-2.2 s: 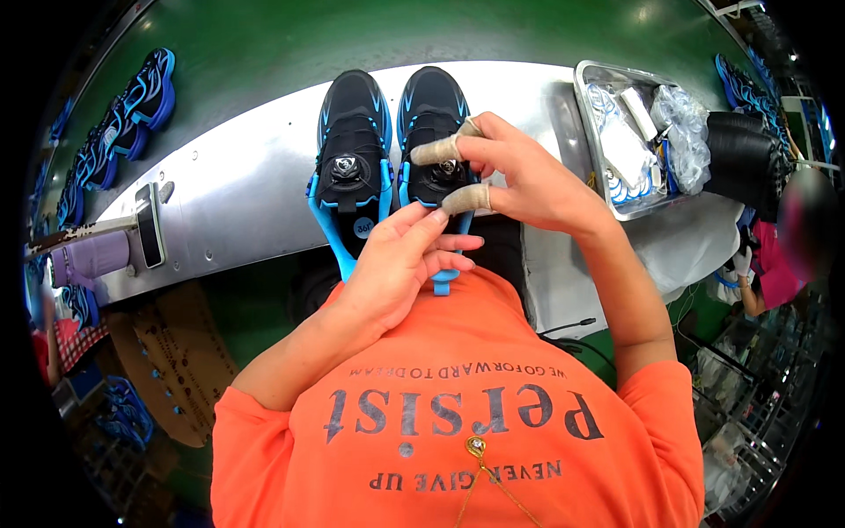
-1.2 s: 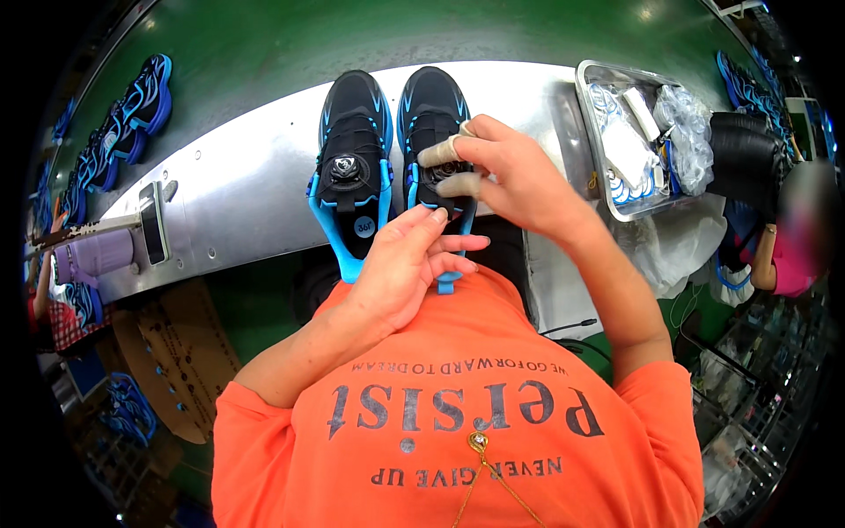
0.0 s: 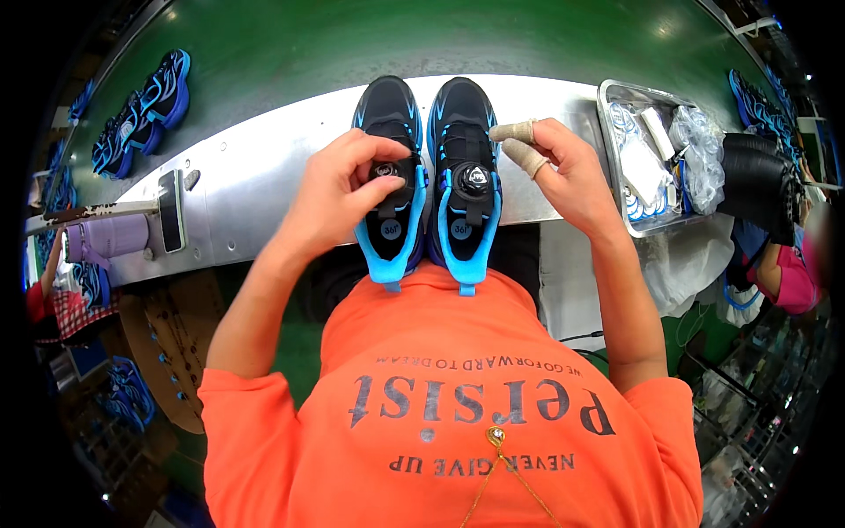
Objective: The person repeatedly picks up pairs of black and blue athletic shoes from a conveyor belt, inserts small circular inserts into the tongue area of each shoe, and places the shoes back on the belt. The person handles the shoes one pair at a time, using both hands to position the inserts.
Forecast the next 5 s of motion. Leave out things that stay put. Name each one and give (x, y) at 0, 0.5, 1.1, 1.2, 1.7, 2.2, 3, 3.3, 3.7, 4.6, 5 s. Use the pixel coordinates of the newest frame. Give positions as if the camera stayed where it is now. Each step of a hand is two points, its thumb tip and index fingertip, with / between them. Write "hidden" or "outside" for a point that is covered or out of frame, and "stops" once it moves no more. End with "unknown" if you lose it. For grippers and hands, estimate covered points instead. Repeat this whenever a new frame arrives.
black and blue athletic shoe: (391, 174) (387, 175) (385, 174) (384, 174) (379, 177) (372, 175) (373, 176) (372, 184) (356, 187) (347, 150) (244, 41)
black and blue athletic shoe: (465, 178) (465, 178) (465, 178) (465, 178) (465, 178) (465, 178) (465, 178) (465, 178) (465, 178) (455, 167) (307, 30)
left hand: (385, 186)/(396, 148) (386, 184)/(395, 140) (386, 181)/(396, 134) (388, 193)/(400, 145) (381, 193)/(391, 176) (357, 208)/(384, 213) (399, 177)/(369, 171) (399, 179)/(373, 170) (373, 185)/(362, 163) (452, 202)/(433, 200) (300, 10)/(292, 25)
right hand: (508, 151)/(501, 136) (507, 150)/(497, 140) (505, 153)/(493, 144) (506, 152)/(493, 144) (498, 155)/(486, 147) (401, 186)/(369, 156) (393, 213)/(385, 147) (395, 209)/(385, 143) (396, 203)/(376, 146) (444, 143)/(428, 120) (522, 158)/(511, 143)

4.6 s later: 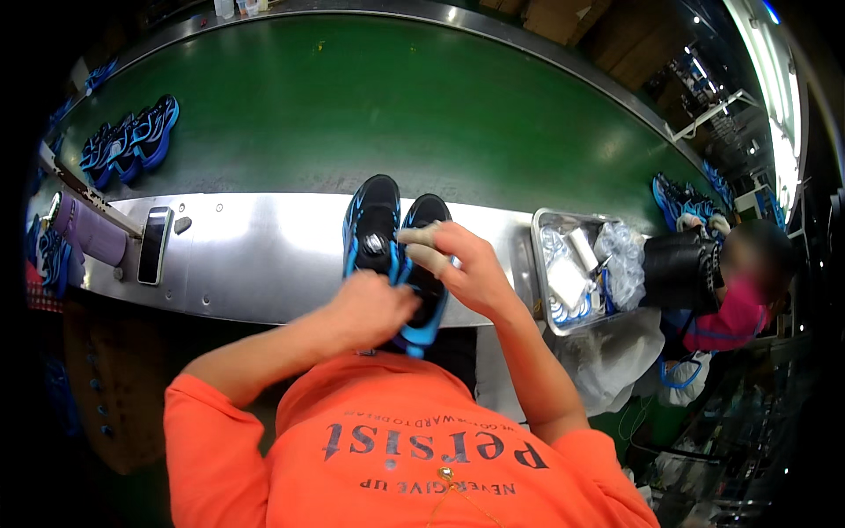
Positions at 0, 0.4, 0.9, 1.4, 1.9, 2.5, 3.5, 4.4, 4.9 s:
black and blue athletic shoe: (374, 242) (291, 127) (246, 129) stops
black and blue athletic shoe: (422, 271) (333, 137) (293, 124) stops
left hand: (411, 302)/(394, 300) (321, 113)/(309, 123) (355, 267)/(359, 253) (377, 307)/(388, 288) stops
right hand: (415, 253)/(406, 234) (468, 271)/(460, 260) (427, 297)/(420, 289) (415, 303)/(407, 294) (416, 294)/(409, 284) stops

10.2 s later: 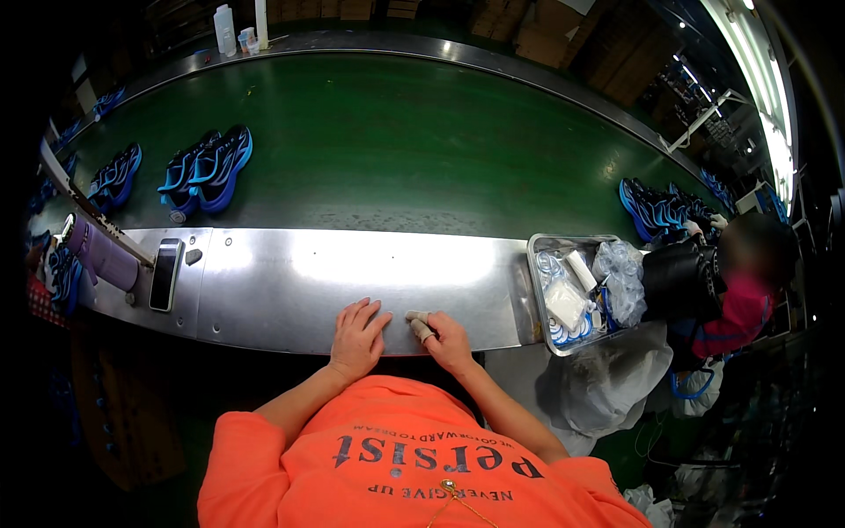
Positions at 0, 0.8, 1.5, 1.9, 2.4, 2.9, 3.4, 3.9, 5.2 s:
left hand: (376, 334)/(387, 318) (326, 371)/(326, 352) (307, 372)/(306, 377) (279, 372)/(282, 377) (281, 398)/(283, 416) (288, 370)/(301, 375) (285, 373)/(281, 380) (250, 348)/(257, 365) (213, 299)/(200, 292)

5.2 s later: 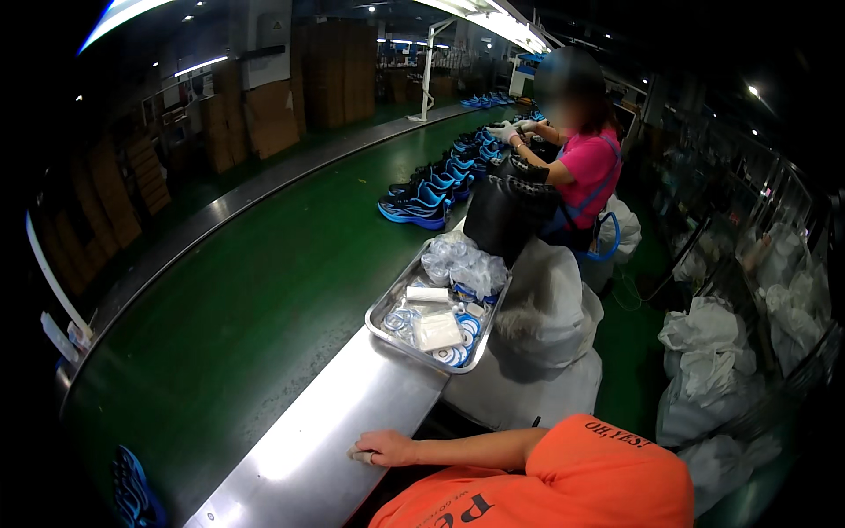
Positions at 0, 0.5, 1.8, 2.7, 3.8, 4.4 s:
black and blue athletic shoe: (413, 210) (413, 210) (413, 210) (413, 210) (413, 210) (398, 234)
black and blue athletic shoe: (424, 193) (424, 193) (424, 193) (424, 193) (424, 193) (403, 210)
left hand: outside outside outside (349, 484)/(331, 462) (312, 501)/(286, 486) (313, 518)/(286, 503)
right hand: (360, 456)/(353, 454) (361, 450)/(356, 452) (364, 431)/(361, 433) (374, 459)/(353, 460) (373, 287)/(367, 281) (423, 220)/(425, 195)

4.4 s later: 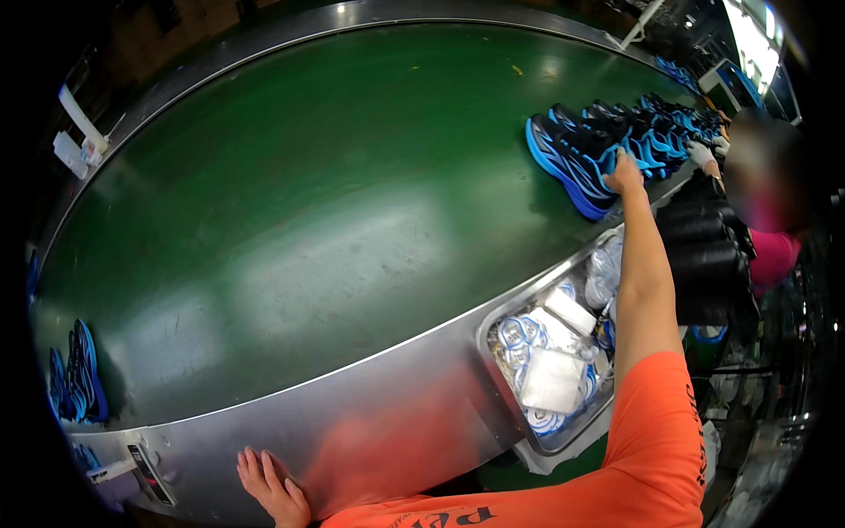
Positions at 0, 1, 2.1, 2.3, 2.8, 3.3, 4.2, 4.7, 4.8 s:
black and blue athletic shoe: (568, 169) (564, 175) (289, 490) (301, 503) (298, 496) (297, 497) (296, 504) stops
black and blue athletic shoe: (590, 145) (586, 152) (321, 483) (345, 499) (357, 505) (353, 498) (353, 507) stops
right hand: (606, 175)/(625, 149) (590, 158)/(601, 158) (336, 476)/(282, 473) (339, 473)/(308, 461) (391, 500)/(354, 501) (375, 498)/(347, 492) (375, 508)/(353, 494) (371, 513)/(356, 498) (367, 508)/(356, 494)

